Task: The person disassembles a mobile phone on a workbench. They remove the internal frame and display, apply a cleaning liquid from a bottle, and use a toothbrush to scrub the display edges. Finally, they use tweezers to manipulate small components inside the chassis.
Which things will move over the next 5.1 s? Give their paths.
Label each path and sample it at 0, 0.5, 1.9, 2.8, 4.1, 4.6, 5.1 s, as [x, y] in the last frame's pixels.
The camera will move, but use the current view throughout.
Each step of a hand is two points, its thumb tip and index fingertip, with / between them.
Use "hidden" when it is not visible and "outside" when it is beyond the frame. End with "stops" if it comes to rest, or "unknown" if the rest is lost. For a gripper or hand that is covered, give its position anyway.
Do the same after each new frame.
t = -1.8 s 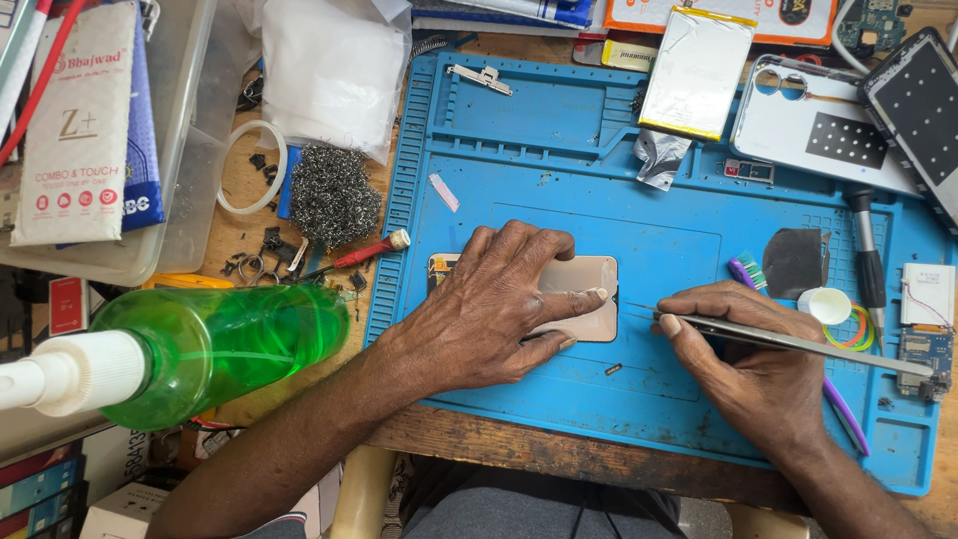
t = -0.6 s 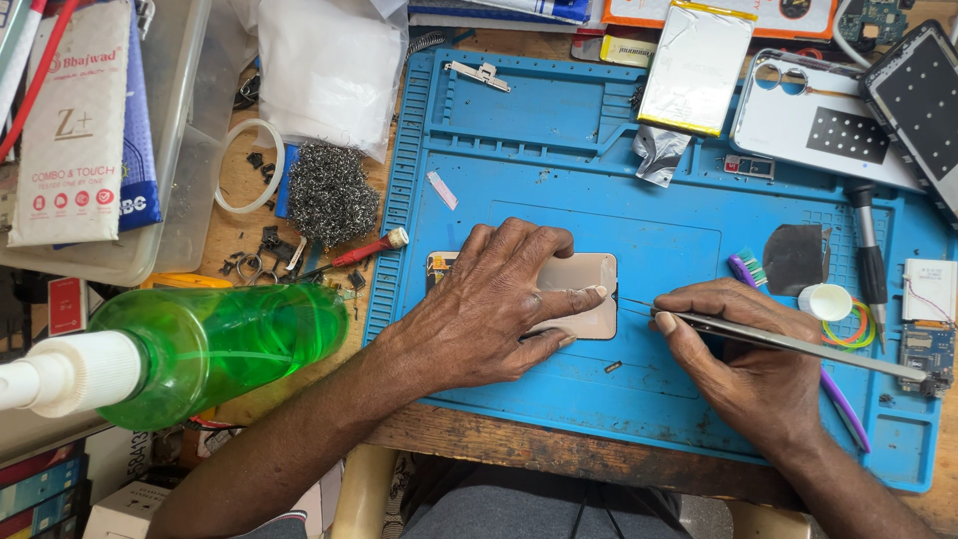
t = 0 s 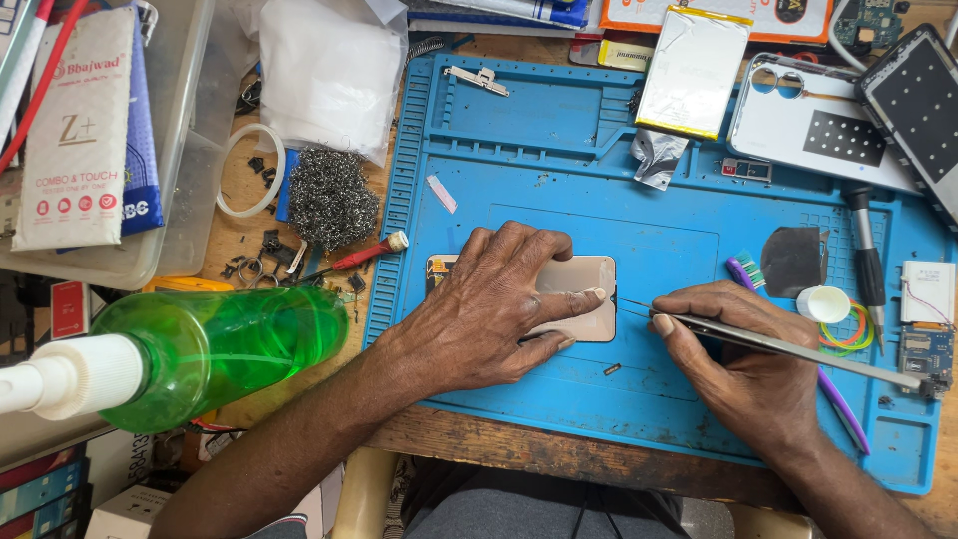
phone display panel: [525, 298] [546, 285] [529, 225] [522, 276] stops
long metal tweezers: [769, 343] [819, 332] [798, 349] [824, 347] [751, 348] stops
left hand: [561, 350]/[596, 302] [573, 298]/[566, 277] [535, 248]/[558, 211] [561, 343]/[566, 308] [573, 340]/[594, 316] stops
right hand: [663, 325]/[662, 312] [724, 301]/[726, 285] [707, 315]/[707, 289] [764, 294]/[735, 262] [679, 322]/[677, 296] stops

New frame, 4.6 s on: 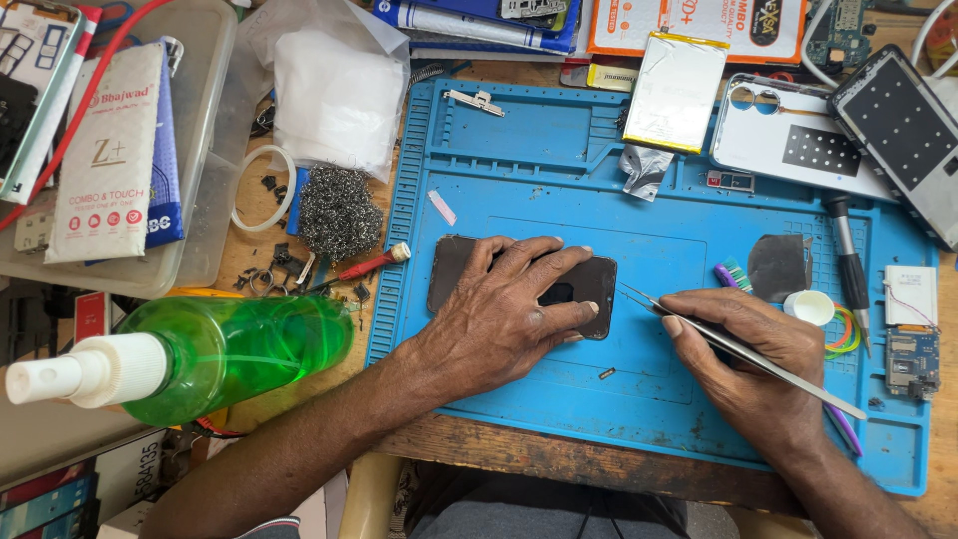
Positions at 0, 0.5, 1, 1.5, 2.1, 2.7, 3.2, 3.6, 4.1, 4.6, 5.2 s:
phone display panel: [522, 286] [524, 286] [524, 286] [524, 285] [526, 285] [517, 308] stops
long metal tweezers: [742, 352] [742, 353] [744, 351] [748, 350] [776, 358] [797, 379] [751, 377] [737, 370] [731, 363] stops
left hand: [572, 349]/[590, 322] [572, 347]/[589, 320] [572, 347]/[589, 320] [573, 349]/[591, 319] [577, 347]/[587, 286] [577, 268]/[577, 259] [578, 373]/[579, 267] [577, 364]/[580, 267] stops
right hand: [673, 330]/[673, 306] [672, 329]/[671, 306] [672, 331]/[672, 307] [671, 328]/[670, 306] [687, 327]/[687, 301] [698, 330]/[691, 303] [673, 343]/[667, 329] [669, 344]/[661, 328] [667, 342]/[662, 322] [670, 339]/[663, 318] [671, 336]/[667, 315]

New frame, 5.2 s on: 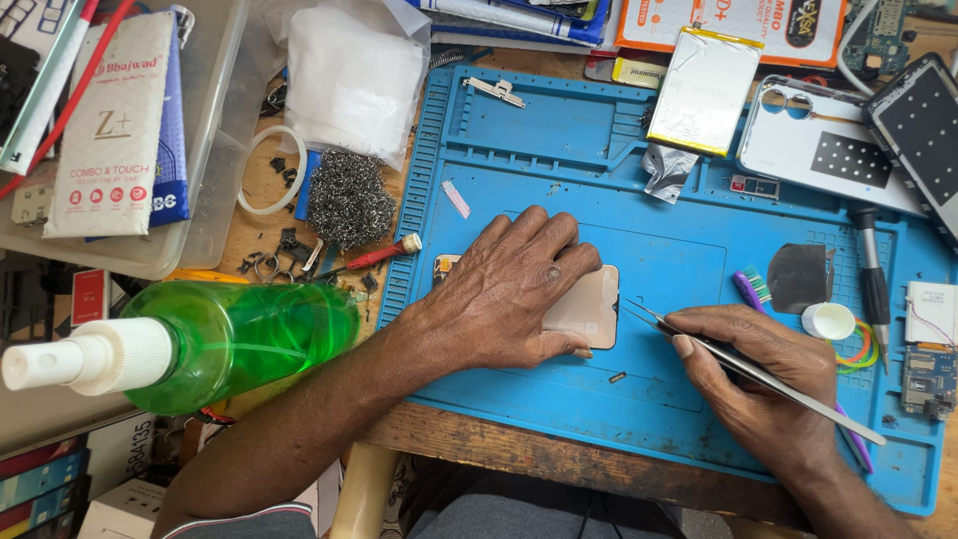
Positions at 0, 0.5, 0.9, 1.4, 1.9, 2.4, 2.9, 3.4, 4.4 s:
long metal tweezers: [753, 371] [749, 372] [748, 372] [766, 392] [731, 386] stops
purple toothbrush: [807, 371] [807, 371] [807, 371] [807, 371] [889, 381] [738, 393] [693, 379] [696, 371] [689, 367]
right hand: [679, 342]/[676, 321] [679, 343]/[677, 319] [679, 344]/[676, 320] [728, 368]/[757, 379] [846, 371]/[860, 319] [695, 377]/[684, 297] [652, 355]/[643, 279] [654, 345]/[655, 283] [647, 342]/[644, 278]

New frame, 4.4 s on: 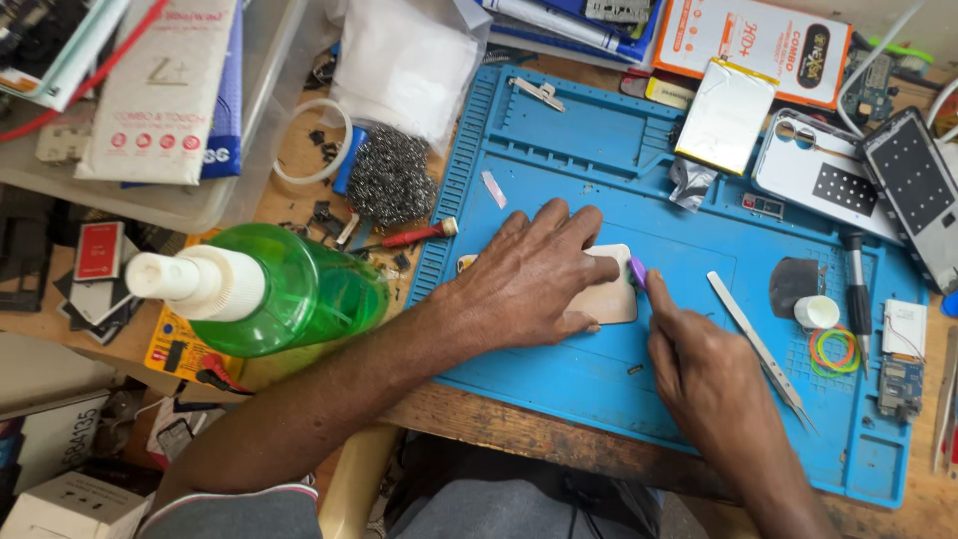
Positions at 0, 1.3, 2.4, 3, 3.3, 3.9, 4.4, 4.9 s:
phone display panel: [548, 289] [546, 290] [546, 291] [561, 266] [554, 283] [552, 288] [552, 284] [672, 324]
purple toothbrush: [693, 356] [687, 363] [710, 363] [749, 386] [753, 379] [750, 372] [767, 381] [804, 400]
left hand: [585, 329]/[605, 279] [582, 331]/[604, 280] [582, 327]/[608, 273] [581, 301]/[595, 238] [566, 317]/[596, 246] [563, 322]/[586, 251] [565, 323]/[594, 229] [658, 347]/[683, 288]
right hand: [653, 335]/[654, 278] [644, 341]/[643, 280] [688, 320]/[684, 276] [683, 340]/[682, 302] [672, 319]/[662, 275] [682, 317]/[656, 267] [706, 353]/[722, 306] [708, 356]/[705, 345]

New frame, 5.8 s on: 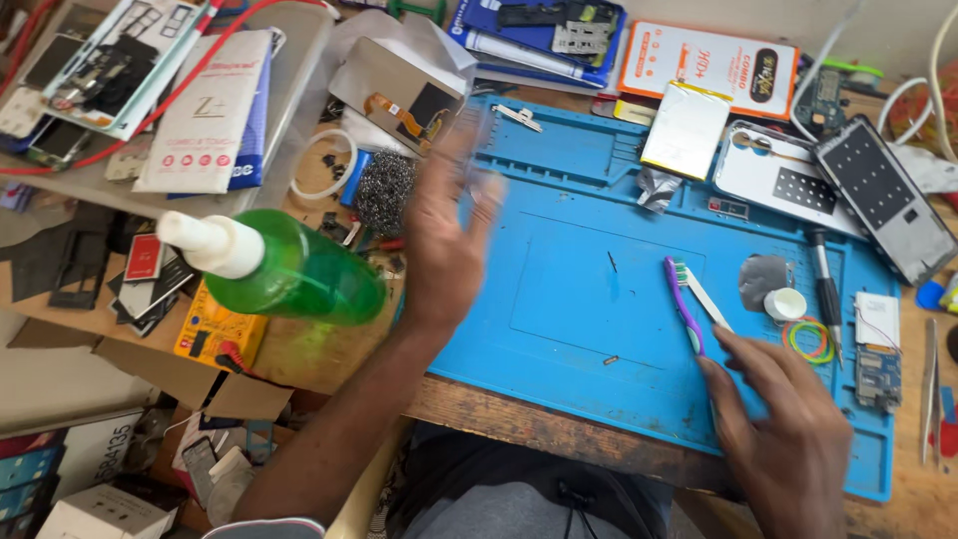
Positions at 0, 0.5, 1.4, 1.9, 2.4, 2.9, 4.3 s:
tiny thin black strip: [612, 262] [614, 270] [594, 295] stops
left hand: [504, 194]/[488, 142] [597, 260]/[613, 258] [563, 308]/[575, 292] [549, 316]/[577, 293] [551, 327]/[577, 296] [551, 325]/[577, 299] [558, 332]/[572, 302]
right hand: [710, 368]/[724, 333] [706, 330]/[711, 297] [646, 335]/[636, 303] [660, 337]/[640, 302] [631, 337]/[626, 308] [610, 319]/[616, 302] [648, 346]/[637, 313]

